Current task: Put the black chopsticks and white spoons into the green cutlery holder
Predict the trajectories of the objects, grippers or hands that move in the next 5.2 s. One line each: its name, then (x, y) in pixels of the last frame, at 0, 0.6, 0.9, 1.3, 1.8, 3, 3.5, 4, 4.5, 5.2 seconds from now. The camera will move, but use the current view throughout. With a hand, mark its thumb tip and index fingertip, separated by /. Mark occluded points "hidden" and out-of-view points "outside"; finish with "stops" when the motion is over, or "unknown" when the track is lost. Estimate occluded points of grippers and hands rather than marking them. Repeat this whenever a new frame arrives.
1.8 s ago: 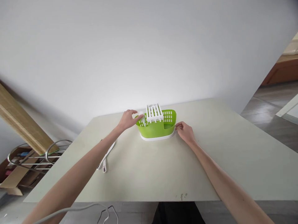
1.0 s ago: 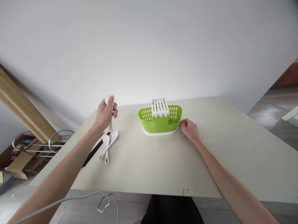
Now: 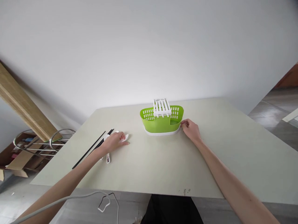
green cutlery holder: (162, 119) (162, 119) (162, 119) (162, 119) (145, 115) (117, 110) stops
white spoon: (122, 139) (119, 144) (118, 143) stops
left hand: (129, 143)/(123, 141) (125, 147)/(121, 143) (145, 126)/(142, 114) (174, 121)/(174, 108) (151, 113)/(149, 105) (163, 133)/(165, 134) (164, 134)/(167, 135) stops

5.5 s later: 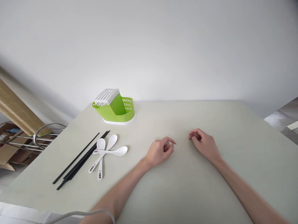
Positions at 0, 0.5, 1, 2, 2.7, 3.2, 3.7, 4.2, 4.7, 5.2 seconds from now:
white spoon: (112, 152) (112, 152) (114, 153) (118, 156) (120, 160) (118, 160) stops
two white spoons: (102, 154) (102, 154) (104, 151) (107, 149) (109, 152) stops
pair of black chopsticks: (77, 157) (77, 157) (77, 157) (77, 157) (77, 157) (85, 152) (86, 147) (76, 146) (99, 130) (157, 149)
pair of black chopsticks: (83, 160) (83, 160) (83, 160) (83, 160) (83, 160) (87, 154) (87, 148) (77, 146) (101, 130) (157, 150)
pair of black chopsticks: (85, 161) (85, 161) (85, 161) (85, 161) (85, 161) (88, 154) (88, 148) (79, 146) (102, 131) (160, 151)
left hand: (173, 147)/(176, 146) (112, 148)/(113, 144) (105, 158)/(104, 152) (115, 168)/(114, 152) (110, 165)/(106, 150) (85, 158)/(79, 156) (77, 159)/(82, 158) (72, 158)/(74, 154) (106, 138)/(104, 140) (141, 164)/(149, 158)

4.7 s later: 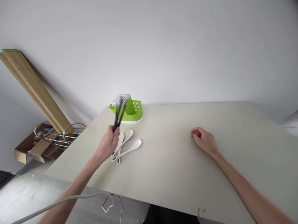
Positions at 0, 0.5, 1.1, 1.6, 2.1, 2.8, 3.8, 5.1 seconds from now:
white spoon: (129, 150) (129, 150) (129, 149) (130, 148) (130, 143) (136, 138) (200, 149) (209, 162)
two white spoons: (122, 144) (122, 144) (122, 144) (122, 143) (125, 140) (131, 136) (195, 142) (200, 157)
pair of black chopsticks: (116, 123) (161, 143) (158, 145) stops
pair of black chopsticks: (117, 124) (161, 143) (159, 147) stops
pair of black chopsticks: (118, 124) (163, 144) (169, 153) stops
left hand: (120, 130)/(119, 132) (148, 154)/(155, 150) (149, 143)/(144, 136) (126, 149)/(115, 139) (128, 147)/(121, 147) (123, 145)/(125, 147) (181, 159)/(188, 152) (131, 96)/(125, 88)
right hand: (195, 135)/(192, 134) (195, 134)/(192, 133) (196, 134)/(192, 133) (196, 134)/(193, 133) (197, 135)/(193, 133) (196, 134)/(193, 133) (250, 161)/(244, 157) (251, 168)/(245, 166)

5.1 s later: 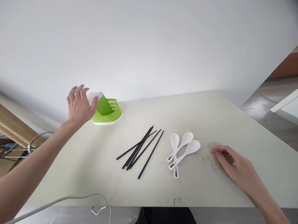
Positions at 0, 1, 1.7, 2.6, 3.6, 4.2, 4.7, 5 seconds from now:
green cutlery holder: (102, 111) (159, 108) (160, 108) (159, 108) stops
pair of black chopsticks: (138, 147) (138, 147) (138, 147) (138, 147) (138, 147) (138, 147) (130, 146) (125, 152)
left hand: (98, 98)/(91, 89) (165, 96)/(160, 94) (110, 124)/(115, 128) (111, 130)/(115, 134) (116, 133)/(117, 139) (130, 146)/(129, 147) (128, 150)/(126, 152) (128, 151)/(122, 155)
right hand: (217, 153)/(213, 153) (216, 153)/(212, 152) (215, 151)/(212, 150) (178, 121)/(172, 110) (211, 148)/(208, 146) (208, 152)/(204, 150) stops

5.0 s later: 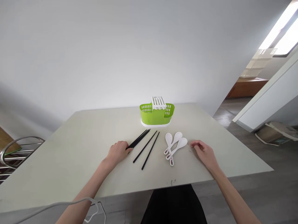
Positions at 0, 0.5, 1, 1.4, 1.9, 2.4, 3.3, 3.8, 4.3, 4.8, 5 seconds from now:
pair of black chopsticks: (133, 145) (133, 144) (133, 144) (157, 160) (168, 142) (175, 136) (167, 137) (155, 132) (158, 91) (146, 101) (144, 102)
left hand: (131, 149)/(126, 153) (133, 146)/(124, 154) (133, 147)/(127, 159) (154, 171)/(148, 178) (146, 153)/(149, 164) (146, 148)/(153, 148) (147, 152)/(147, 160) (138, 143)/(139, 149) (123, 126)/(127, 131) (124, 127)/(128, 135) (124, 127)/(128, 135)
right hand: (195, 146)/(191, 146) (195, 146)/(190, 145) (194, 145)/(191, 147) (159, 149)/(149, 157) (168, 131)/(162, 144) (178, 123)/(172, 137) (166, 128)/(162, 141) (167, 119)/(166, 126) (159, 84)/(162, 88) (144, 96)/(147, 99) (143, 98)/(146, 101)

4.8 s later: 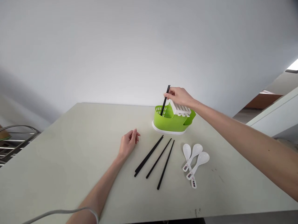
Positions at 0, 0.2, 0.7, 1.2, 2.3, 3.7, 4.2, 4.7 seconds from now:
pair of black chopsticks: (149, 156) (149, 156) (149, 156) (149, 155) (136, 136) (160, 150) (160, 147) (159, 142)
left hand: (137, 129)/(139, 138) (137, 129)/(139, 139) (138, 130)/(140, 139) (150, 149)/(146, 146) (132, 137)/(130, 140) (156, 153)/(158, 161) (155, 151)/(156, 158) (155, 147)/(157, 153)
right hand: (164, 95)/(167, 99) (161, 97)/(163, 100) (164, 97)/(164, 96) (192, 124)/(186, 122) (187, 169)/(179, 171) (162, 135)/(156, 142) (165, 132)/(160, 139) (168, 121)/(170, 128)

